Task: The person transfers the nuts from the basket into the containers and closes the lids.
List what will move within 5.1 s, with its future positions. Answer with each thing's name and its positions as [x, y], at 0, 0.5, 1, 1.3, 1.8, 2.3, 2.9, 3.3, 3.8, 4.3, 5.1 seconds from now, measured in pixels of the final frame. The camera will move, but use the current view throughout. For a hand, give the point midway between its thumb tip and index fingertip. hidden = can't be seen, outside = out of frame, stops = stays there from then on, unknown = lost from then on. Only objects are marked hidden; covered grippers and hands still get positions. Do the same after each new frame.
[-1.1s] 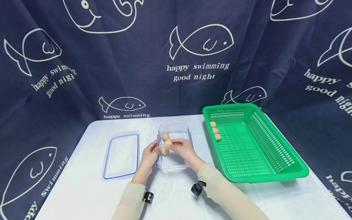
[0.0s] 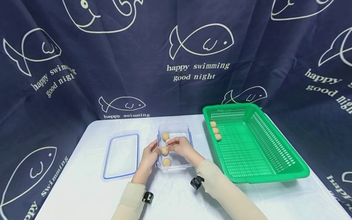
right hand: [170, 147] [170, 132] [182, 114] [194, 109] [211, 106] [219, 109] [220, 116] [219, 121] [217, 123] [218, 123] [222, 119]

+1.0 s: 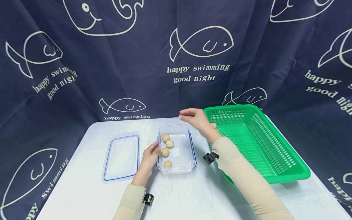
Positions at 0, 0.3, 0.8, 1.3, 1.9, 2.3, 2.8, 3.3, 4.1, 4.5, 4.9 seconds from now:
tan walnut: [213, 125] [213, 125] [213, 125] [213, 125] [213, 125] [213, 125] [213, 125] [214, 125] [216, 122] [218, 119] [216, 115]
right hand: [183, 115] [194, 110] [211, 107] [219, 110] [220, 117] [219, 122] [217, 125] [218, 124] [222, 120] [225, 117] [222, 113]

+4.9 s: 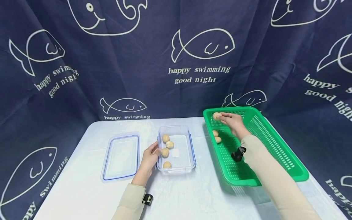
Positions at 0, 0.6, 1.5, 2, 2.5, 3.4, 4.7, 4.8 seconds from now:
tan walnut: [217, 116] [207, 113] [185, 120] [174, 129] [168, 139] [165, 157] [168, 159] [168, 159]
right hand: [222, 114] [213, 112] [191, 119] [179, 127] [173, 138] [170, 155] [184, 114] [187, 112]

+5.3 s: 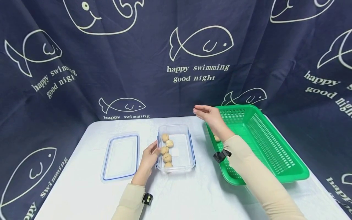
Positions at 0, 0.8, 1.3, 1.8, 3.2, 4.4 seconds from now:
tan walnut: [215, 132] [215, 132] [215, 132] [215, 132] [215, 132] [217, 115]
right hand: [198, 109] [206, 107] [221, 115] [222, 125] [218, 131] [223, 115]

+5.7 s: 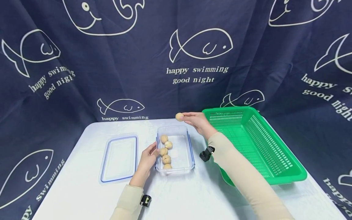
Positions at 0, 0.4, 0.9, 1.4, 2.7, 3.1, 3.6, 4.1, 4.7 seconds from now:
tan walnut: [179, 117] [171, 121] [169, 126] [169, 129] [173, 137] stops
right hand: [185, 116] [176, 120] [173, 125] [173, 128] [174, 126] [177, 117] [190, 107] [209, 104] [220, 113]

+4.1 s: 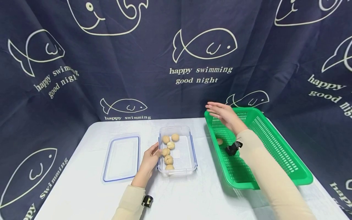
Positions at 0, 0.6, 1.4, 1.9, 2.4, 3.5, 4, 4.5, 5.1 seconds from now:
tan walnut: [219, 141] [219, 141] [219, 141] [219, 141] [219, 141] [222, 132] [219, 126] [217, 120] [211, 115]
right hand: [212, 104] [223, 114] [225, 133] [222, 139] [221, 140] [226, 131] [223, 126] [221, 119] [215, 114]

